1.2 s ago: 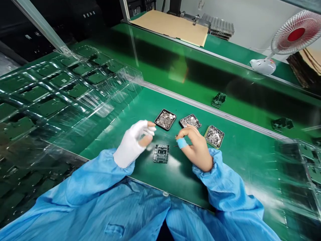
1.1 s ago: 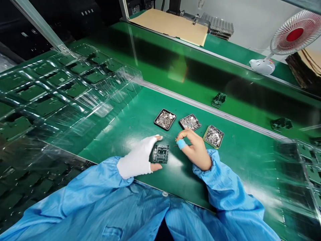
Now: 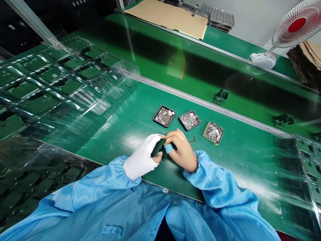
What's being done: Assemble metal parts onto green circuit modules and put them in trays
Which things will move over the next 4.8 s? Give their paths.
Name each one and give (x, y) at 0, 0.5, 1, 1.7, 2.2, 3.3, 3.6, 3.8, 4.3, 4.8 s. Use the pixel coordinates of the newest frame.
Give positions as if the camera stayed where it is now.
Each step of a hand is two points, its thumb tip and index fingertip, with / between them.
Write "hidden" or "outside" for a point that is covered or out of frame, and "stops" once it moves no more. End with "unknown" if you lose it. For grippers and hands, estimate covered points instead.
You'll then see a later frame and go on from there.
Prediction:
left hand: (161, 151)/(165, 139) (161, 144)/(164, 137) (161, 147)/(161, 132) (152, 136)/(154, 128) (159, 136)/(161, 135) (163, 143)/(159, 150) unknown
right hand: (167, 144)/(165, 146) (168, 143)/(165, 145) (195, 122)/(189, 122) (189, 122)/(185, 123) (191, 117)/(187, 118) (163, 147)/(163, 148) (167, 151)/(166, 154) (174, 139)/(173, 142) (172, 142)/(168, 144) (170, 144)/(166, 143)

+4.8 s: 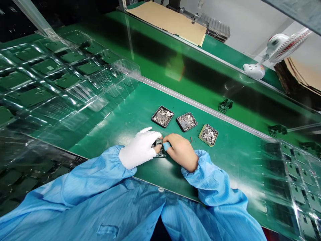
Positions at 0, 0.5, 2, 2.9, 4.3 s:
green circuit module: (160, 149) (163, 146) (163, 146) (163, 142) (168, 152)
left hand: (159, 146)/(161, 141) (161, 142)/(161, 130) (157, 153)/(160, 137) (159, 150)/(159, 136) (169, 141)/(167, 142)
right hand: (167, 144)/(163, 144) (173, 141)/(170, 141) (179, 146)/(174, 147) (176, 141)/(173, 140) (177, 145)/(170, 144)

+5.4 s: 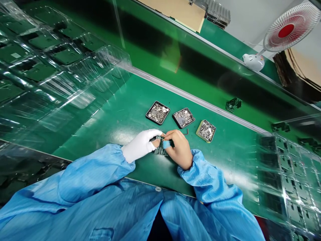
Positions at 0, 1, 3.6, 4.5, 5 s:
green circuit module: (161, 147) (208, 91) stops
left hand: (161, 139)/(164, 137) (148, 129)/(148, 122) (4, 109)/(20, 112) outside unknown
right hand: (166, 141)/(164, 142) (163, 156)/(166, 139) (155, 158)/(150, 153) (156, 149)/(152, 150) (152, 152)/(150, 151)

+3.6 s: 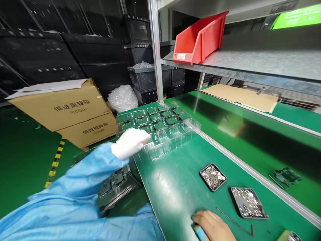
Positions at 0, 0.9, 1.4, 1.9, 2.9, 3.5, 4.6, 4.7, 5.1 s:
green circuit module: (284, 177) (284, 177) (284, 177) (284, 177) (284, 177) hidden (301, 191) stops
green circuit module: hidden (126, 136) (129, 136) (133, 137) (203, 227) (201, 225) stops
left hand: (145, 142)/(146, 143) (130, 133)/(127, 132) unknown
right hand: (198, 237)/(190, 223) (200, 224)/(194, 222) (193, 224)/(190, 220) (199, 224)/(193, 220) outside/(206, 213) unknown

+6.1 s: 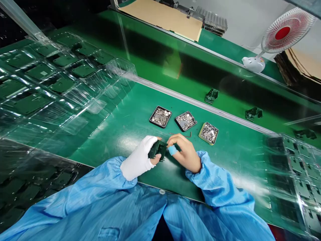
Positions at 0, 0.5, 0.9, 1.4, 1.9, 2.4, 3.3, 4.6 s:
green circuit module: (158, 151) (150, 157) (150, 157) (150, 157) (150, 157) (150, 157) (153, 154) (159, 149)
small metal clip: (167, 145) hidden hidden hidden (153, 135) (152, 141) (158, 151) hidden
left hand: (160, 153)/(161, 140) (151, 160)/(152, 148) (149, 158)/(148, 139) (144, 131)/(147, 133) (153, 135)/(152, 142) (153, 141)/(148, 144) (156, 158)/(156, 143) (159, 149)/(160, 139)
right hand: (170, 145)/(168, 147) (167, 138)/(165, 140) (165, 142)/(163, 144) (162, 135)/(159, 132) (157, 132)/(152, 135) (153, 141)/(151, 141) (161, 151)/(159, 153) (164, 145)/(162, 146)

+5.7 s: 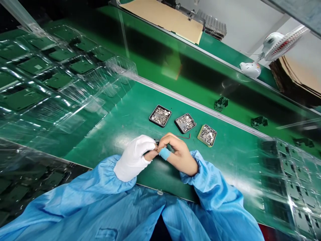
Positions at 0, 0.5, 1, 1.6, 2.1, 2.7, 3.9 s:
left hand: (157, 147)/(156, 150) (160, 156)/(158, 138) (157, 151)/(160, 139) (157, 153)/(158, 141) (157, 153)/(158, 140) (158, 155)/(158, 139) (154, 155)/(153, 140)
right hand: (160, 149)/(160, 152) (167, 147)/(166, 150) (165, 144)/(164, 147) (166, 146)/(162, 148) (165, 145)/(163, 148) (167, 145)/(162, 145) (175, 142)/(170, 141)

